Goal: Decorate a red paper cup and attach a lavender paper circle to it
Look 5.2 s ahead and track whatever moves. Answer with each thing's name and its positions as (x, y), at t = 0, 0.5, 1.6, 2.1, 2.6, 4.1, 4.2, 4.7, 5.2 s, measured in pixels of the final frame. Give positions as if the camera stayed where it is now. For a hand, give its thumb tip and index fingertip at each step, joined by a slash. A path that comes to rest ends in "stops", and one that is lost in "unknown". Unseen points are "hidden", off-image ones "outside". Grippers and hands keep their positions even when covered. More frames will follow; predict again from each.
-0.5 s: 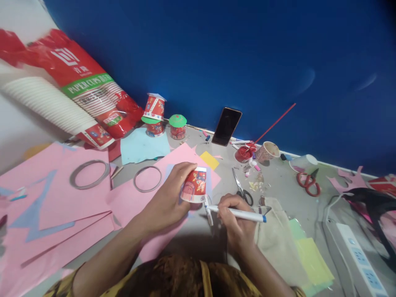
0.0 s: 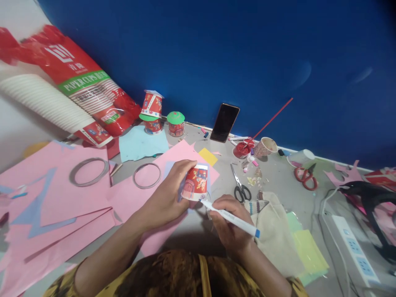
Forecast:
red and white paper cup: (196, 183) (196, 182) (170, 164) (180, 149) (184, 155) hidden (182, 154) (191, 159) (195, 163)
white marker with blue end: (230, 218) (231, 216) (218, 187) stops
long red paintbrush: (270, 122) (270, 122) (270, 122) (270, 122) (270, 122) (270, 122) (270, 122) (270, 122) (284, 134)
left hand: (190, 193)/(199, 163) (190, 193)/(197, 162) (156, 177)/(168, 145) (158, 147)/(185, 150) (176, 157)/(185, 157) unknown
right hand: (213, 209)/(213, 210) (215, 209)/(212, 210) (227, 189)/(215, 180) (229, 184)/(222, 182) (231, 186)/(225, 186) (239, 177)/(234, 178) (239, 177)/(234, 179) (260, 127)/(266, 125) (263, 132)/(261, 141)

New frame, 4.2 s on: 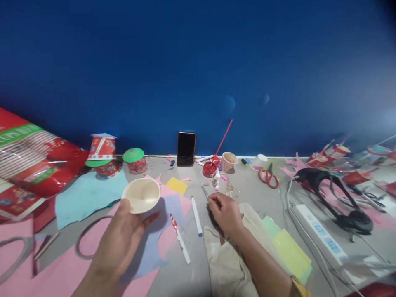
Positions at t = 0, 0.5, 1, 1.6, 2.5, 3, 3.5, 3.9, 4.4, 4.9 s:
red and white paper cup: (141, 196) (154, 198) (160, 202) (158, 200) (156, 203) stops
long red paintbrush: (222, 142) (222, 142) (236, 149) (244, 158) (229, 181) (231, 179) (233, 179) (232, 180) (234, 182) (234, 183)
left hand: (141, 196)/(148, 188) (155, 207)/(141, 188) (158, 205)/(149, 191) (159, 215)/(144, 184) (154, 226)/(140, 186) stops
right hand: (212, 199)/(209, 203) (218, 146)/(224, 144) (221, 151)/(222, 159) (225, 159)/(219, 167) (207, 186)/(199, 197) (206, 187)/(199, 199) (213, 182)/(205, 192) (207, 186)/(200, 197) (213, 183)/(205, 194) (207, 189)/(201, 200)

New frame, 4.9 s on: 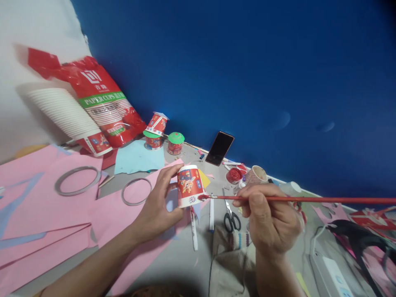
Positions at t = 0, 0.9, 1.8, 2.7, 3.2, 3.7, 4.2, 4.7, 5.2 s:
red and white paper cup: (191, 186) (189, 189) (190, 191) (191, 192) (191, 193) (191, 193) (191, 193) (196, 190) (193, 195)
long red paintbrush: (291, 199) (287, 210) (283, 214) (285, 216) (286, 216) (287, 215) (289, 214) (304, 213) (231, 206)
left hand: (183, 203)/(184, 166) (188, 201)/(187, 168) (191, 204)/(189, 171) (193, 206)/(190, 172) (194, 207)/(191, 173) (194, 206)/(191, 173) (193, 206)/(191, 173) (195, 206)/(188, 172) (199, 218)/(185, 173)
right hand: (252, 193)/(241, 199) (244, 201)/(234, 209) (233, 207)/(228, 214) (233, 205)/(227, 213) (233, 206)/(229, 215) (235, 204)/(229, 213) (235, 204)/(229, 212) (273, 195)/(260, 190) (198, 225)/(210, 166)

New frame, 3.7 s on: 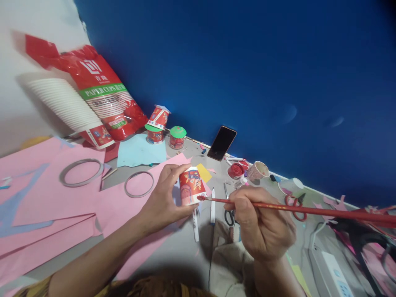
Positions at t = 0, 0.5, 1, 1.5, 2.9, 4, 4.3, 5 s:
red and white paper cup: (192, 186) (192, 186) (197, 184) (195, 189) (183, 178) (185, 183) stops
long red paintbrush: (291, 209) (293, 208) (309, 207) (232, 200) (281, 192) (282, 191) (282, 192) (279, 194)
left hand: (195, 199)/(192, 167) (195, 199)/(192, 166) (196, 200)/(190, 166) (201, 211)/(187, 167) (180, 193)/(183, 158) (182, 198)/(186, 162) stops
right hand: (237, 197)/(230, 206) (237, 197)/(231, 205) (277, 188)/(263, 183) (199, 217)/(212, 160) (235, 185)/(234, 185) (232, 188)/(229, 194) (232, 189)/(229, 194) (232, 191)/(228, 197)

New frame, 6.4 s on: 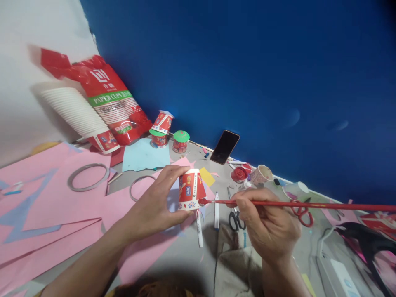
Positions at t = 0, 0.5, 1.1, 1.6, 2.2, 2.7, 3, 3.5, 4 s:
red and white paper cup: (192, 190) (192, 190) (196, 189) (196, 188) (197, 188) (197, 189) (198, 189) (198, 189) (202, 195)
long red paintbrush: (291, 204) (293, 205) (309, 203) (316, 207) (318, 205) (325, 208) (326, 208) (329, 209) (268, 226)
left hand: (189, 205)/(193, 169) (190, 206)/(193, 170) (188, 204)/(193, 168) (190, 206)/(193, 169) (195, 207)/(192, 169) (196, 209)/(191, 170) (195, 209)/(191, 169) (193, 207)/(189, 169) (200, 215)/(196, 172)
right hand: (238, 196)/(235, 206) (236, 198)/(233, 212) (263, 192)/(257, 200) (255, 196)/(250, 207) (254, 195)/(250, 208) (258, 195)/(253, 208) (259, 196)/(254, 211) (267, 195)/(262, 206) (230, 208)/(239, 176)

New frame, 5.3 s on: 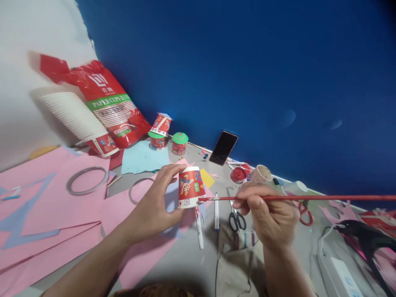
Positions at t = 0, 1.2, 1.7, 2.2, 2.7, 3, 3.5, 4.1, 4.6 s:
red and white paper cup: (191, 187) (195, 191) (195, 193) stops
long red paintbrush: (291, 198) (296, 204) (299, 206) (298, 206) (299, 205) (299, 209) (299, 206) stops
left hand: (184, 203)/(190, 168) (187, 205)/(193, 173) (189, 208)/(195, 174) stops
right hand: (247, 194)/(236, 200) (237, 200)/(233, 214) (239, 200)/(235, 215) (236, 200)/(232, 214) (243, 199)/(238, 213) (237, 202)/(232, 215) stops

